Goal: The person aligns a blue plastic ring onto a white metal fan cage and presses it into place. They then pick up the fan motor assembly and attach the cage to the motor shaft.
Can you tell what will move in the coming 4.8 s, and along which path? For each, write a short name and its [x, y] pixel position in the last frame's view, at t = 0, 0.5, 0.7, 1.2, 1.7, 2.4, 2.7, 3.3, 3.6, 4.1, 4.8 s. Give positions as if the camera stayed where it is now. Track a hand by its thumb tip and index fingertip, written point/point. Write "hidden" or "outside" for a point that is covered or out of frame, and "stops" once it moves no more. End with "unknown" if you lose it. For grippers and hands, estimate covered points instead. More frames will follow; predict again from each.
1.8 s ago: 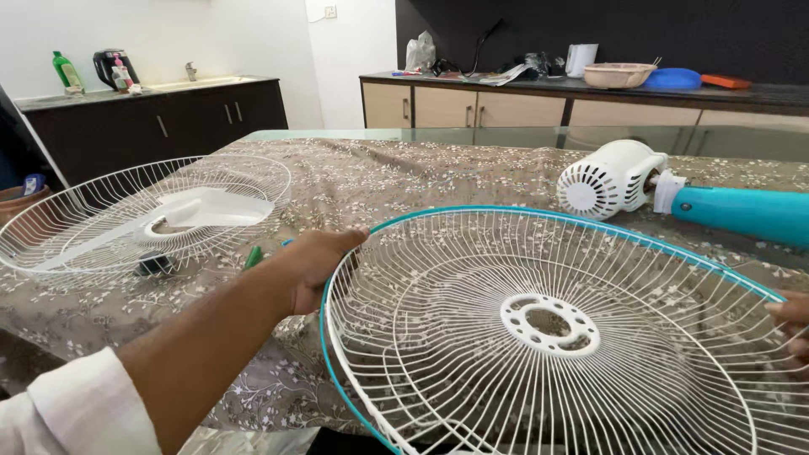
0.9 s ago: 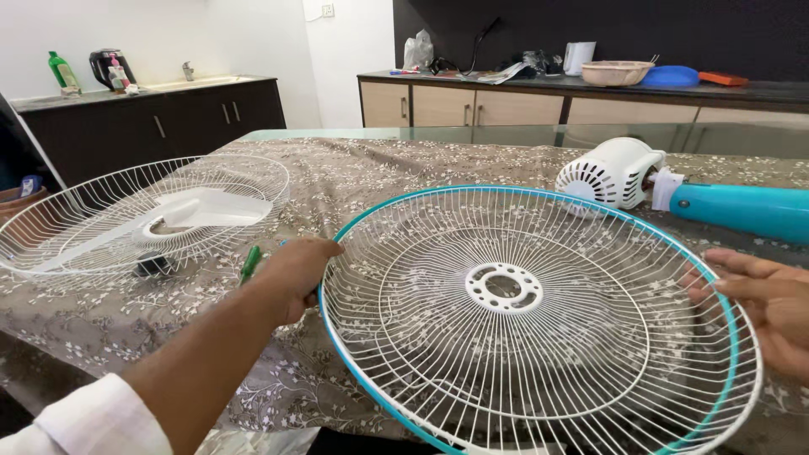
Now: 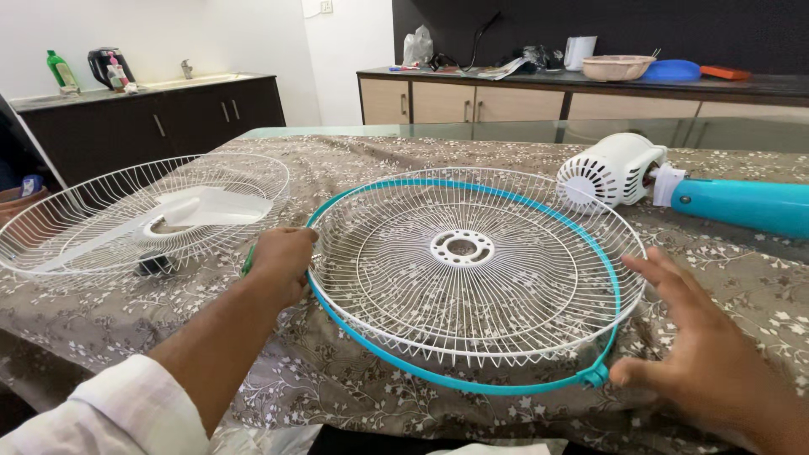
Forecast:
white wire rear fan cage with perforated hub: [463, 249] [441, 247] [435, 238] [438, 233] [437, 230] [430, 218] [423, 195] [386, 165] [406, 179] stops
blue plastic ring: [464, 284] [442, 270] [440, 251] [446, 246] [451, 253] [437, 228] [430, 203] [390, 174] [405, 193] stops
turquoise fan stand with white motor: [726, 202] [726, 202] [726, 202] [726, 202] [726, 202] [726, 202] [726, 202] [726, 202] [726, 202] [617, 128] [602, 129]
left hand: [316, 233]/[319, 234] [297, 241]/[297, 243] [296, 242]/[294, 244] [307, 232]/[303, 244] [321, 225]/[315, 229] [388, 282]/[385, 272] [369, 238]/[366, 244] [351, 212]/[366, 186] [414, 189]/[416, 158] [471, 104]/[435, 106] [468, 150]/[448, 146]
right hand: [608, 365]/[632, 258] [577, 355]/[598, 285] [579, 306]/[622, 264] [585, 250]/[586, 263] [576, 256]/[573, 255] [585, 247]/[572, 259] [574, 255]/[568, 266] [551, 257]/[547, 260] [575, 198]/[575, 199] [602, 162]/[624, 99] [574, 156]/[588, 104]

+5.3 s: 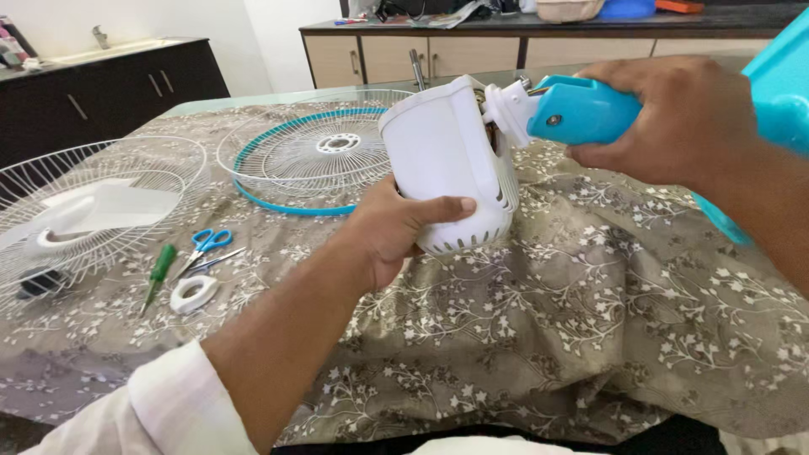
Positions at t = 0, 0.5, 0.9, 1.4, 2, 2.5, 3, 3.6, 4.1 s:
turquoise fan stand with white motor: [626, 114] [622, 181] [631, 173] [660, 171] [673, 202] [666, 181] [665, 177] [668, 183] [663, 172]
left hand: [469, 206]/[451, 176] [475, 234]/[390, 139] [485, 231]/[394, 137] [479, 228]/[391, 135] [462, 236]/[372, 159] [464, 213]/[385, 148] [464, 213]/[385, 150] [474, 229]/[385, 145] [479, 223]/[400, 133]
right hand: [579, 152]/[582, 79] [588, 219]/[566, 154] [589, 207]/[581, 140] [562, 234]/[606, 140] [574, 247]/[622, 157] [573, 235]/[617, 147] [574, 238]/[617, 147] [576, 239]/[625, 144] [575, 238]/[625, 148]

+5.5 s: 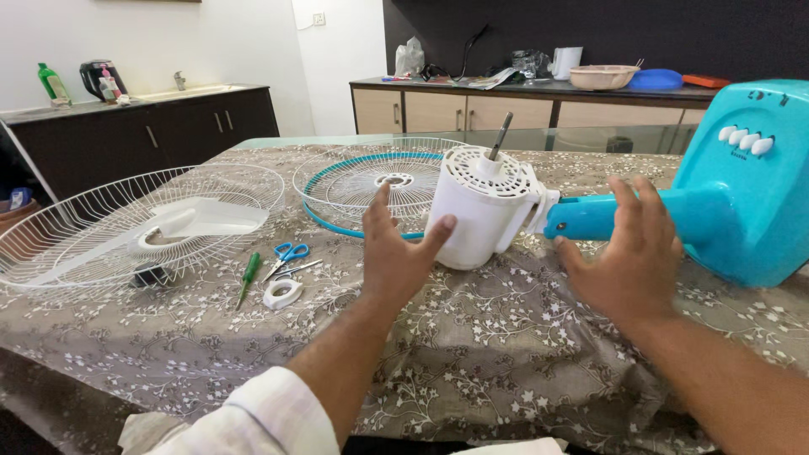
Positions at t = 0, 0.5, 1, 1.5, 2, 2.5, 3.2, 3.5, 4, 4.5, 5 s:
white wire rear fan cage with perforated hub: [393, 181] [393, 181] [393, 181] [393, 181] [393, 181] [393, 181] [393, 181] [393, 181] [393, 183] [407, 167] [422, 99]
white wire front fan cage with blades and black knob: [157, 226] [157, 226] [148, 224] [195, 123] [307, 139] [160, 223] stops
left hand: [453, 221]/[381, 187] [171, 234]/[201, 259] [155, 248]/[162, 266] [185, 145]/[198, 165] [265, 159]/[275, 172] [175, 228]/[184, 253] [163, 239]/[110, 271] [330, 206]/[328, 224] [361, 203]/[360, 214] [355, 155]/[360, 167] [372, 111]/[372, 137]
right hand: [563, 244]/[617, 180] [476, 264]/[517, 176] [481, 252]/[498, 170] [484, 254]/[495, 170] [486, 252]/[500, 165] [485, 243]/[501, 168] [490, 244]/[503, 169] [488, 242]/[500, 170] [491, 236]/[526, 179] stops

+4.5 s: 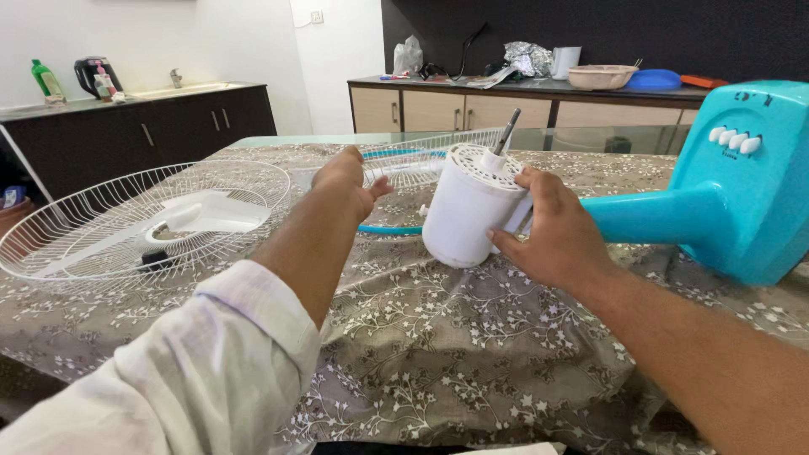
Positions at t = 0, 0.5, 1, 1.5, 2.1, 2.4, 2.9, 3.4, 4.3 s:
white wire rear fan cage with perforated hub: [407, 166] [423, 97] [504, 86] [522, 126] [485, 144] [492, 152] [490, 153] [491, 158] [458, 160]
left hand: [355, 153]/[360, 166] [372, 110]/[372, 135] [404, 97]/[403, 130] [415, 118]/[410, 148] [353, 123]/[346, 152] [355, 117]/[347, 143] [357, 103]/[348, 128] [365, 104]/[355, 118] [324, 157]/[292, 122]
right hand: [494, 234]/[525, 177] [495, 230]/[521, 177] [500, 223]/[521, 180] [497, 233]/[522, 185] [704, 172]/[688, 170] [664, 168]/[670, 146] [616, 187]/[645, 154] [485, 142]/[507, 121] [470, 197]/[484, 108]

